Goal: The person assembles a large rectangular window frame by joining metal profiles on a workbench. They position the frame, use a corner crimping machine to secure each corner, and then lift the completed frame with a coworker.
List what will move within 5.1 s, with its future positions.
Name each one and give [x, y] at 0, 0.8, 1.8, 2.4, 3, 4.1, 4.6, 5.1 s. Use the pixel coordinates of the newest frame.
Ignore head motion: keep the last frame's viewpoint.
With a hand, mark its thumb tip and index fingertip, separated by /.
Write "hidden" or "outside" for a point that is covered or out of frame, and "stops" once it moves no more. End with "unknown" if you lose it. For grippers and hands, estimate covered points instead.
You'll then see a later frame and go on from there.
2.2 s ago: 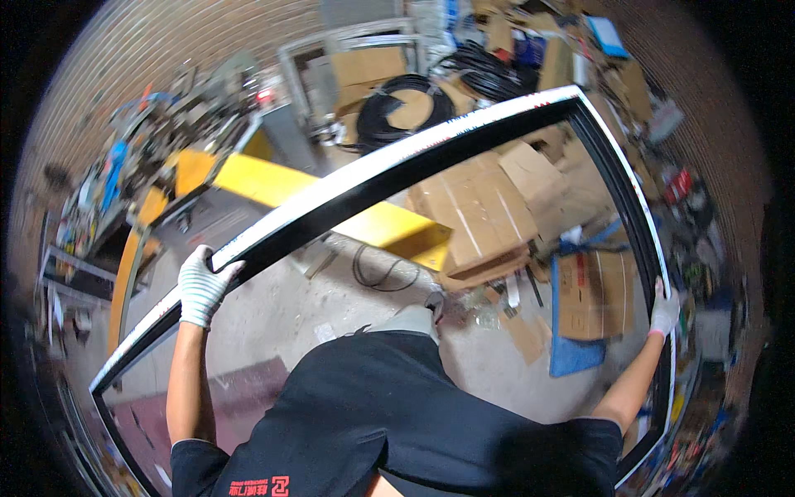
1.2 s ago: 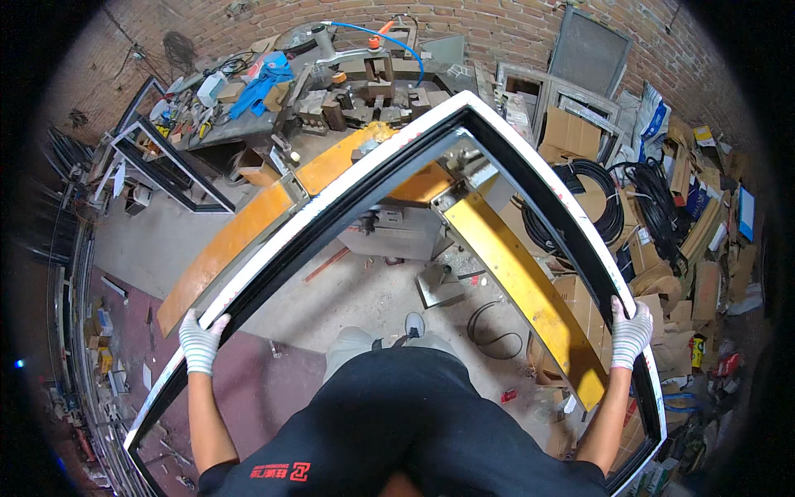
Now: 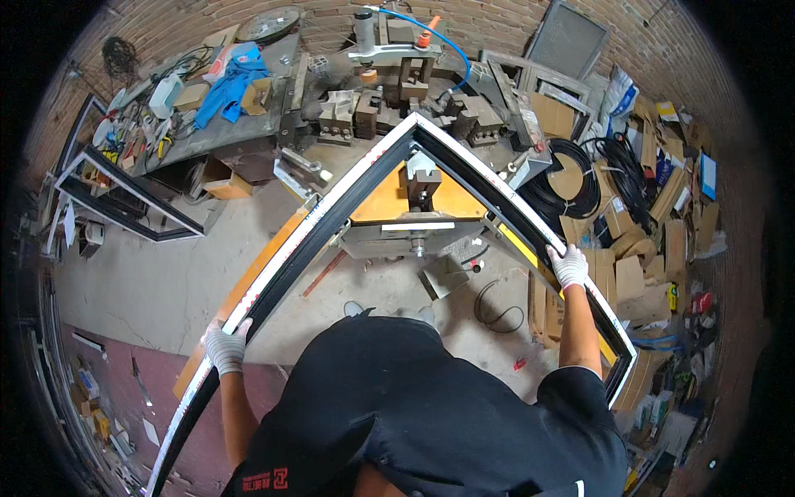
large black and white window frame: [540, 236] [545, 250] [537, 241] [538, 242] [520, 235] [536, 240] [531, 239] [509, 213]
left hand: [249, 325]/[223, 325] [242, 310]/[221, 299] [242, 336]/[208, 308] [252, 332]/[220, 316] [251, 333]/[213, 305] [242, 332]/[208, 301] [242, 330]/[207, 301] [340, 219]/[325, 183]
right hand: [547, 249]/[567, 254] [534, 246]/[555, 246] [529, 271]/[554, 237] [528, 266]/[548, 244] [531, 268]/[554, 232] [525, 270]/[551, 237] [521, 270]/[548, 238] [508, 243]/[529, 214]

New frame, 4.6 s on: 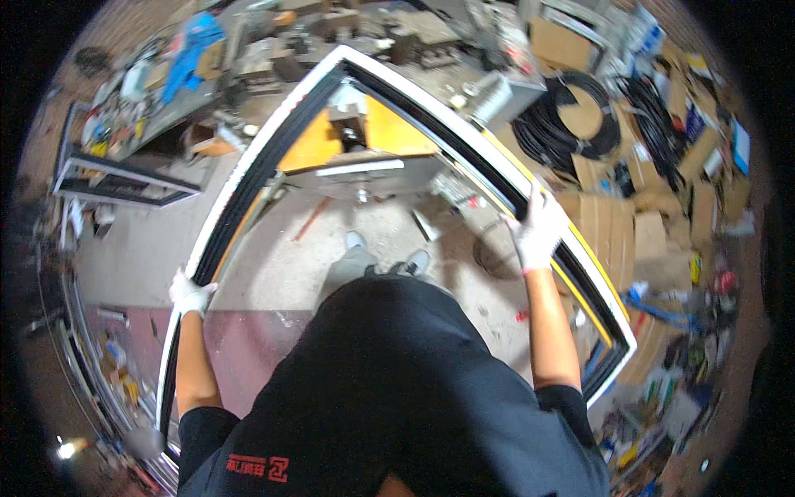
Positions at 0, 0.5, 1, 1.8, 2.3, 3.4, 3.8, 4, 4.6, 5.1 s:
large black and white window frame: [512, 180] [475, 147] [412, 96] [400, 88] [394, 89] [396, 93] [392, 89] [394, 90] [391, 84] [408, 94]
left hand: [214, 287]/[181, 264] [284, 169]/[263, 135] [331, 106]/[314, 103] [333, 108]/[318, 108] [330, 110]/[314, 110] [277, 11]/[239, 1] [315, 23]/[304, 9] [347, 25]/[332, 9] [323, 96]/[307, 83] [320, 123]/[306, 114]
right hand: [503, 218]/[535, 181] [484, 184]/[509, 149] [407, 111]/[436, 104] [403, 112]/[424, 106] [398, 109]/[418, 105] [396, 107]/[415, 105] [396, 105]/[414, 101] [397, 105]/[418, 102] [398, 106]/[423, 103] [416, 118]/[433, 106]

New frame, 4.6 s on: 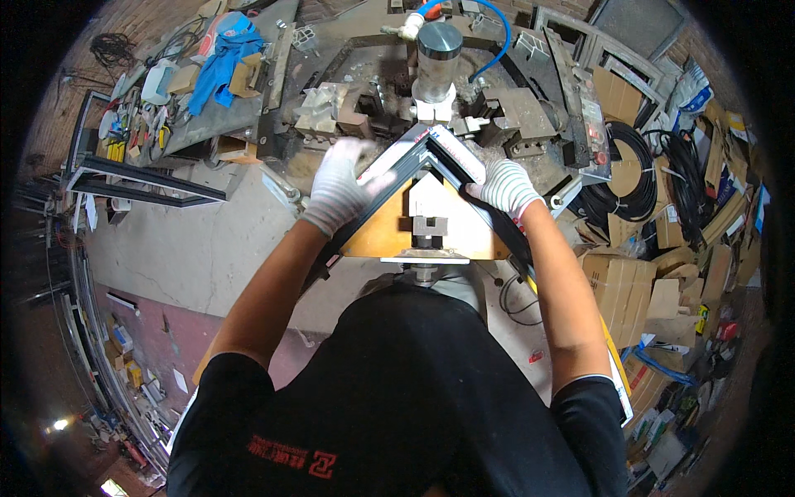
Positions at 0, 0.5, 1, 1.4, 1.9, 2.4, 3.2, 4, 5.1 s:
large black and white window frame: [466, 168] [481, 180] [477, 182] [477, 183] [476, 181] [476, 182] [478, 182] [534, 251] [508, 199]
left hand: [393, 179]/[371, 151] [379, 196]/[362, 178] [381, 195]/[361, 175] [380, 194]/[359, 175] [377, 192]/[359, 179] [378, 191]/[356, 179] [377, 193]/[357, 182] [386, 189]/[376, 172] [392, 182]/[371, 172]
right hand: [467, 190]/[491, 185] [487, 212]/[502, 193] [484, 211]/[497, 193] [485, 212]/[494, 197] [483, 209]/[491, 193] [483, 209]/[488, 193] [481, 210]/[492, 194] [501, 208]/[508, 194] [508, 212]/[522, 191]

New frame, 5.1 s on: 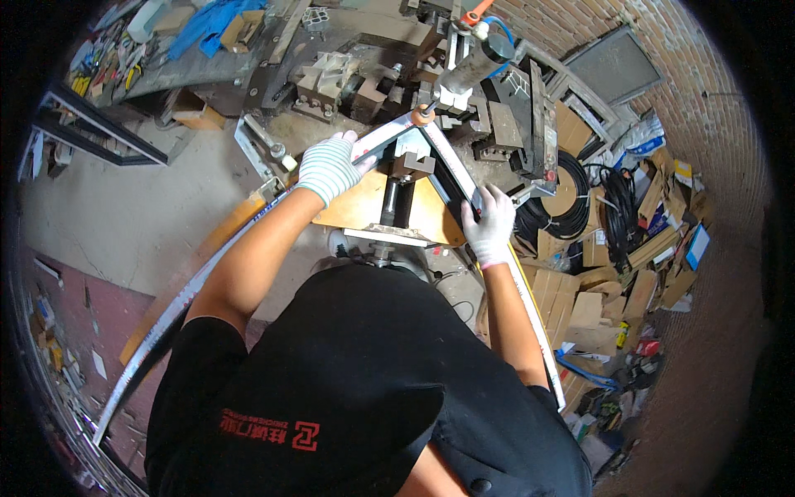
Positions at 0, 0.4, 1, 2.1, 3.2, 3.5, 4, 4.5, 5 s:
large black and white window frame: [472, 193] [493, 243] [486, 241] [510, 294] [518, 316] [512, 292] [525, 282] [512, 303] [472, 296]
metal swing clamp arm with pneumatic cylinder: [466, 75] [466, 75] [452, 60] [390, 13] stops
left hand: [369, 160]/[349, 147] [355, 137]/[354, 133] [454, 78]/[424, 46] [502, 289]/[517, 268] [498, 289]/[501, 260] [512, 302]/[511, 262] [527, 302]/[528, 263] [512, 324]/[513, 280] [449, 321]/[439, 272]
right hand: [467, 205]/[484, 189] [504, 286]/[526, 278] [503, 287]/[525, 281] [521, 353]/[543, 356] [524, 435]/[515, 441] [533, 433]/[523, 443] [535, 426]/[526, 435] [537, 436]/[526, 444] [544, 409]/[539, 415]

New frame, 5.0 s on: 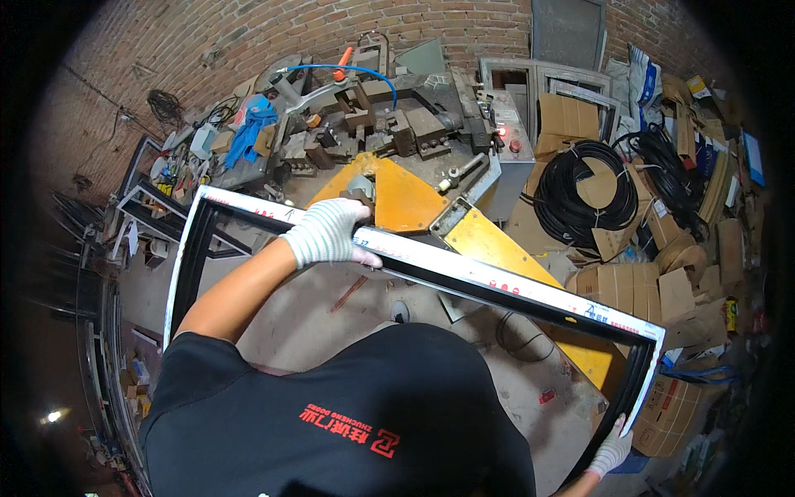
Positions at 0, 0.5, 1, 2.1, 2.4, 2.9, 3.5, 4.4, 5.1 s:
large black and white window frame: [435, 263] [364, 237] [337, 244] [274, 239] [284, 246] [286, 252] [298, 230] [300, 239] [341, 196]
left hand: [374, 266]/[356, 227] [292, 254]/[273, 230] [268, 279]/[254, 264] [241, 294]/[224, 294] [250, 301]/[236, 302] [254, 304]/[242, 303] [252, 298]/[240, 295] [255, 302]/[235, 274] [279, 294]/[261, 271]
right hand: [621, 416]/[620, 430] [619, 335]/[626, 357] [578, 271]/[600, 290] [435, 185]/[465, 190] [431, 192]/[459, 198] [424, 202]/[451, 207] [415, 190]/[438, 196] [569, 331]/[591, 317] [568, 324]/[589, 316]

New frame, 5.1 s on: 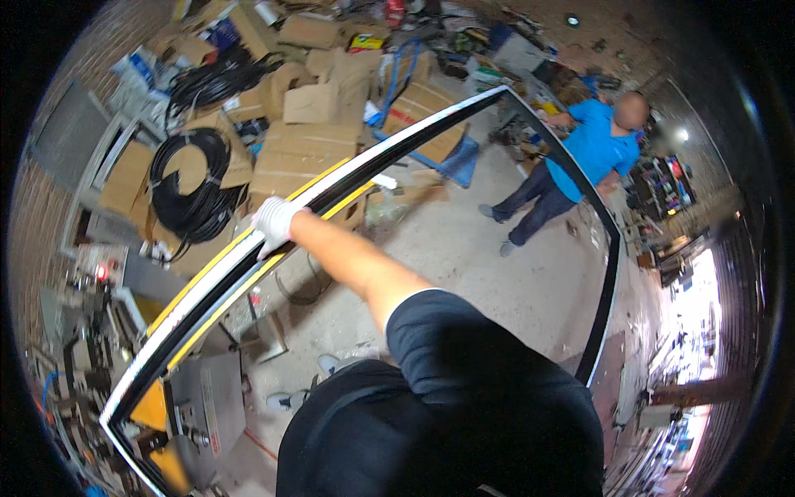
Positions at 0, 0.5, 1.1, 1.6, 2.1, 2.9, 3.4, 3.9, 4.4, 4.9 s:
large black and white window frame: [143, 472] outside outside outside outside [143, 450] [141, 452] outside outside [171, 481]
left hand: outside outside outside outside [174, 486]/[155, 489] [153, 462]/[156, 469] [148, 459]/[152, 469] unknown
right hand: [264, 261]/[265, 232] [265, 254]/[262, 227] [273, 258]/[259, 226] [276, 261]/[262, 231] [184, 369]/[150, 361] [149, 413]/[143, 393] [147, 413]/[141, 390] [142, 414]/[137, 391] stops

